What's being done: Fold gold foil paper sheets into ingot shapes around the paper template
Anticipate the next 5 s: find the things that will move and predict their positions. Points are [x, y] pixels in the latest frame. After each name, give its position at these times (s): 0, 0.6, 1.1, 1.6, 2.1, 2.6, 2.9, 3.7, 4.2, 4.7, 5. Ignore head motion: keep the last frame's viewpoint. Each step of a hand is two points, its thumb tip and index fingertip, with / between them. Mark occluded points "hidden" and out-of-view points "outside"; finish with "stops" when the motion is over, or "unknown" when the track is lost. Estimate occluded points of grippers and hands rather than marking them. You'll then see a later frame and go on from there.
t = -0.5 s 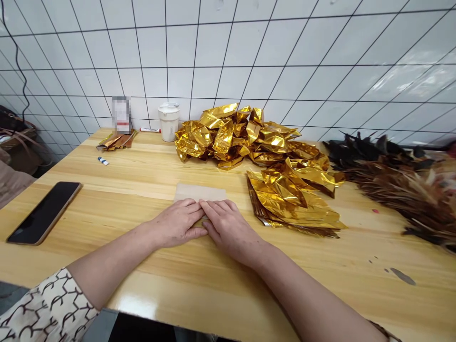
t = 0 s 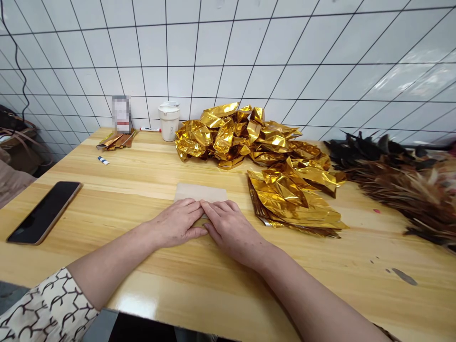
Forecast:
gold foil sheet with pale paper backing: [202, 198] [201, 197] [202, 200] [202, 201] [202, 202] [202, 201] [202, 202] [201, 209] stops
left hand: [207, 231]/[210, 214] [207, 230]/[211, 214] [200, 217]/[192, 219] [190, 206]/[182, 213] [179, 200]/[179, 204] [178, 199]/[185, 187] [178, 199]/[186, 181] [194, 213]/[196, 204] [202, 230]/[202, 203] [199, 231]/[198, 201] [195, 228]/[193, 199]
right hand: [207, 220]/[197, 203] [207, 217]/[199, 206] [216, 210]/[214, 214] [224, 211]/[227, 220] [222, 202]/[224, 205] [222, 200]/[216, 186] [223, 201]/[216, 192] [213, 214]/[208, 210] [204, 222]/[199, 207] [202, 226]/[197, 210] [211, 224]/[209, 211]

